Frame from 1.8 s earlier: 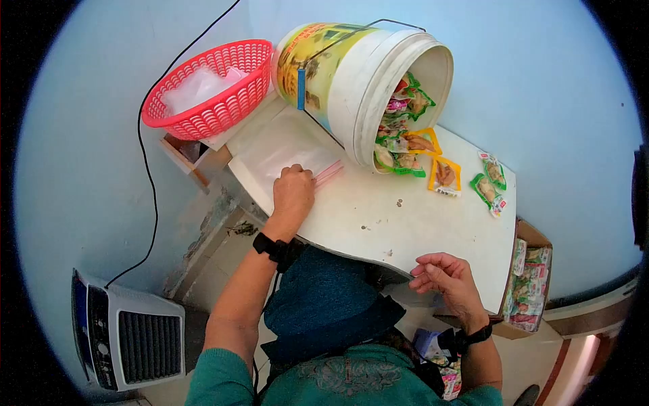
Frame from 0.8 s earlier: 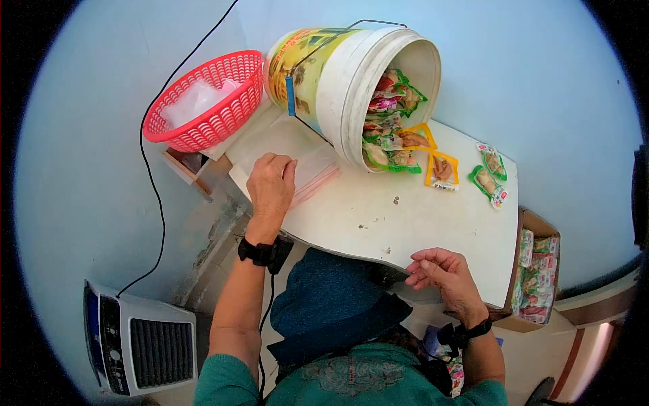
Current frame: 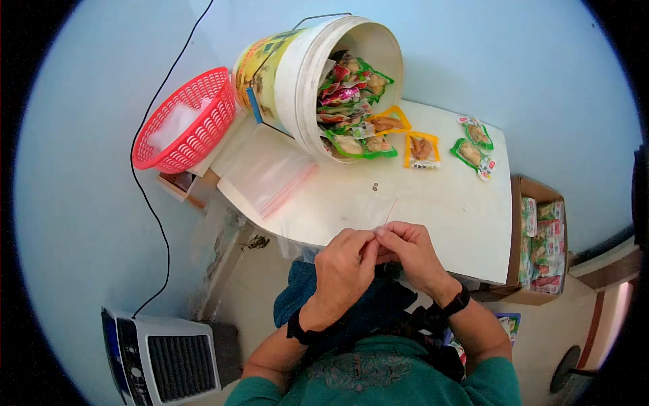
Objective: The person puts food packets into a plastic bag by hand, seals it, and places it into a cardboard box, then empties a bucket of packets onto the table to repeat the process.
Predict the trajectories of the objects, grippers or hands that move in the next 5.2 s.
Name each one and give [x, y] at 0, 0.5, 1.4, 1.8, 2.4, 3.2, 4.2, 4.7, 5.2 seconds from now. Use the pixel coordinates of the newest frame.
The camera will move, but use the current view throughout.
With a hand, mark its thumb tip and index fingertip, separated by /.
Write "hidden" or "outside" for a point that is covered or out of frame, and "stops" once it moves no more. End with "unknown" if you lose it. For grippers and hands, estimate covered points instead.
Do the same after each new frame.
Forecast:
clear zip bag with red seal: [340, 221] [373, 232] [400, 228] [366, 224] [370, 213] [371, 216] [339, 214] stops
yellow-edged snack packet: [422, 150] [422, 150] [422, 150] [421, 151] [456, 167] [375, 215] [347, 224] [342, 219] [330, 213]
left hand: [373, 241]/[371, 237] [345, 218]/[345, 209] [391, 222]/[393, 217] [319, 216]/[320, 204] [387, 212]/[386, 207] [414, 217]/[413, 208] [405, 228]/[402, 219] [402, 229]/[400, 217] [408, 239]/[407, 226]
right hand: [379, 229]/[369, 240] [400, 236]/[401, 240] [445, 165]/[448, 164] [429, 160]/[443, 160] [475, 161]/[473, 165] [412, 213]/[404, 215] [396, 217]/[389, 216] [397, 238]/[391, 221] [380, 259]/[357, 231]

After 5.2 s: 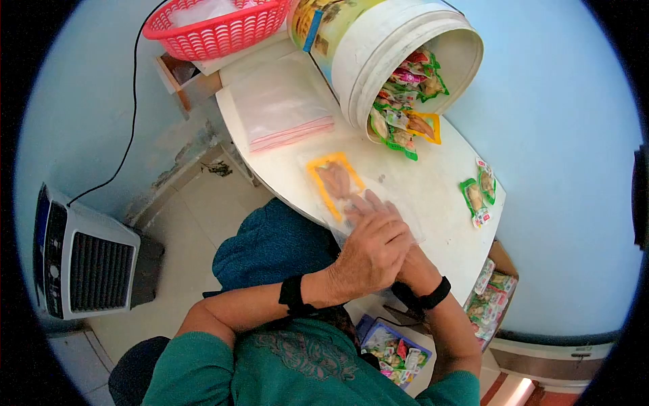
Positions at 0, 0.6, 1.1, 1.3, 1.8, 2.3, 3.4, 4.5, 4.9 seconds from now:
clear zip bag with red seal: [350, 193] [377, 198] [376, 201] [373, 203] [377, 203] [370, 202] [370, 193] [395, 199] [393, 200]
yellow-edged snack packet: [338, 185] [349, 182] [349, 183] [347, 184] [350, 186] [345, 185] [340, 177] [368, 181] [365, 180]
green-edged snack packet: [475, 202] [475, 202] [473, 202] [474, 201] [478, 220] [429, 283] [367, 175] [381, 178] [391, 180]
left hand: [402, 249]/[408, 238] [401, 244]/[407, 237] [394, 256]/[403, 243] [385, 261]/[393, 250] [393, 254]/[396, 249] [401, 250]/[405, 244] [393, 252]/[402, 237] stops
right hand: [363, 255]/[356, 216] [373, 273]/[361, 247] [479, 214]/[495, 213] [469, 214]/[490, 210] [479, 229]/[483, 226] [441, 292]/[443, 279] [381, 188]/[372, 200] [393, 217]/[404, 196] [406, 250]/[395, 242]

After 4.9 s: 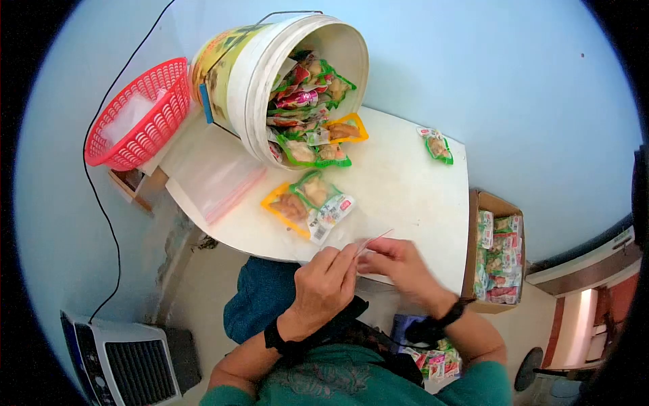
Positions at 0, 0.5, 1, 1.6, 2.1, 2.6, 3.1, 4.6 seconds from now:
clear zip bag with red seal: [327, 216] [329, 220] [328, 219] [326, 217] [326, 219] [325, 225] [320, 222] [304, 225]
green-edged snack packet: [322, 198] [324, 198] [324, 196] [323, 195] [322, 196] [320, 199] [314, 199] [309, 202]
green-edged snack packet: [436, 145] [435, 145] [444, 150] [438, 150] [445, 187] [393, 283] [328, 240] [276, 221]
left hand: [352, 260]/[353, 247] [351, 277]/[347, 271] [347, 272]/[346, 266] [348, 271]/[346, 265] [353, 266]/[351, 261] [352, 265]/[351, 261] [352, 267]/[351, 260] [331, 262]/[328, 256]
right hand: [363, 253]/[353, 249] [448, 170]/[442, 147] [451, 168]/[442, 161] [448, 156]/[443, 144] [454, 178]/[449, 183] [407, 289]/[397, 275] [347, 253]/[340, 232] [314, 251]/[311, 249]

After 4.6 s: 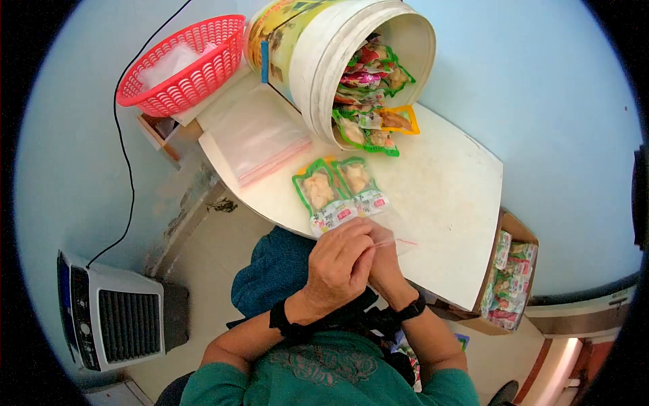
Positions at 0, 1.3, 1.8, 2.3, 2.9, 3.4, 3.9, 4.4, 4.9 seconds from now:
clear zip bag with red seal: [351, 206] [349, 206] [349, 205] [359, 206] [365, 210] [362, 207] [357, 207] stops
green-edged snack packet: [361, 184] [360, 183] [361, 182] [366, 183] [372, 185] [368, 184] [365, 184] [362, 175] [364, 171]
light green packet of pale strips: [351, 131] [349, 131] [357, 125] [453, 177] [437, 246] [451, 248] [404, 286] [361, 219] [348, 192]
right hand: [348, 235]/[346, 233] [353, 148]/[353, 129] [366, 134]/[363, 128] [473, 174]/[465, 174] [449, 244]/[467, 233] [455, 262]/[465, 256] [419, 295]/[421, 278] [383, 253]/[378, 231] [366, 205]/[356, 194]

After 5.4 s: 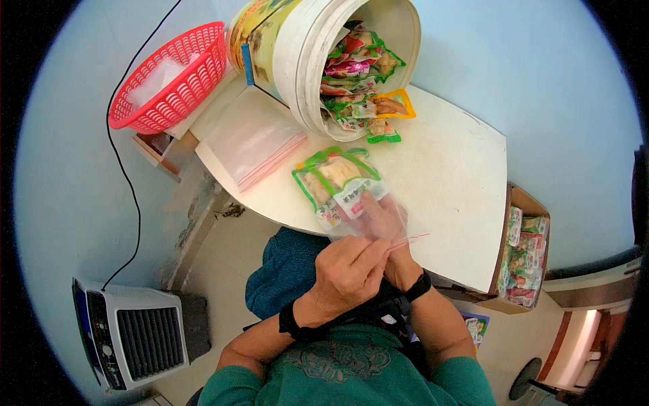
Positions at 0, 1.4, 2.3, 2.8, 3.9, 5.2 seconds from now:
clear zip bag with red seal: [353, 200] [356, 210] [361, 208] [364, 206] [451, 143] [473, 154]
left hand: [384, 251]/[386, 242] [343, 218]/[356, 197] [347, 271]/[362, 251] [352, 261]/[366, 240] [372, 115]/[380, 119] [467, 120]/[462, 117]
right hand: [363, 191]/[354, 187] [370, 209]/[362, 213] [432, 251]/[422, 236] [429, 238]/[429, 227] [503, 123]/[499, 103] [490, 124]/[485, 127]

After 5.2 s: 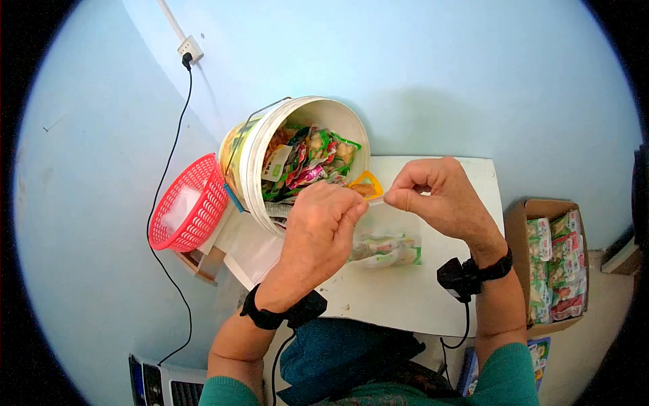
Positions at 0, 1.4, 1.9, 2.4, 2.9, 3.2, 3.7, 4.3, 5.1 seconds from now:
clear zip bag with red seal: [379, 233] [373, 235] [372, 234] [369, 235] [377, 240] [367, 255] [372, 269] [372, 275] [529, 242]
left hand: [361, 207]/[357, 206] [336, 218]/[328, 204] [324, 226]/[320, 221] [308, 232]/[305, 226] [351, 228]/[345, 218] [337, 237]/[333, 234] [336, 248]/[332, 248] [360, 254]/[359, 250] [376, 275]/[375, 288]
right hand: [388, 197]/[393, 199] [385, 196]/[391, 201] [389, 194]/[395, 200] [394, 192]/[400, 198] [391, 203]/[398, 210] [388, 237]/[383, 207] [387, 302]/[374, 286] [405, 288]/[407, 241] [560, 237]/[550, 235]

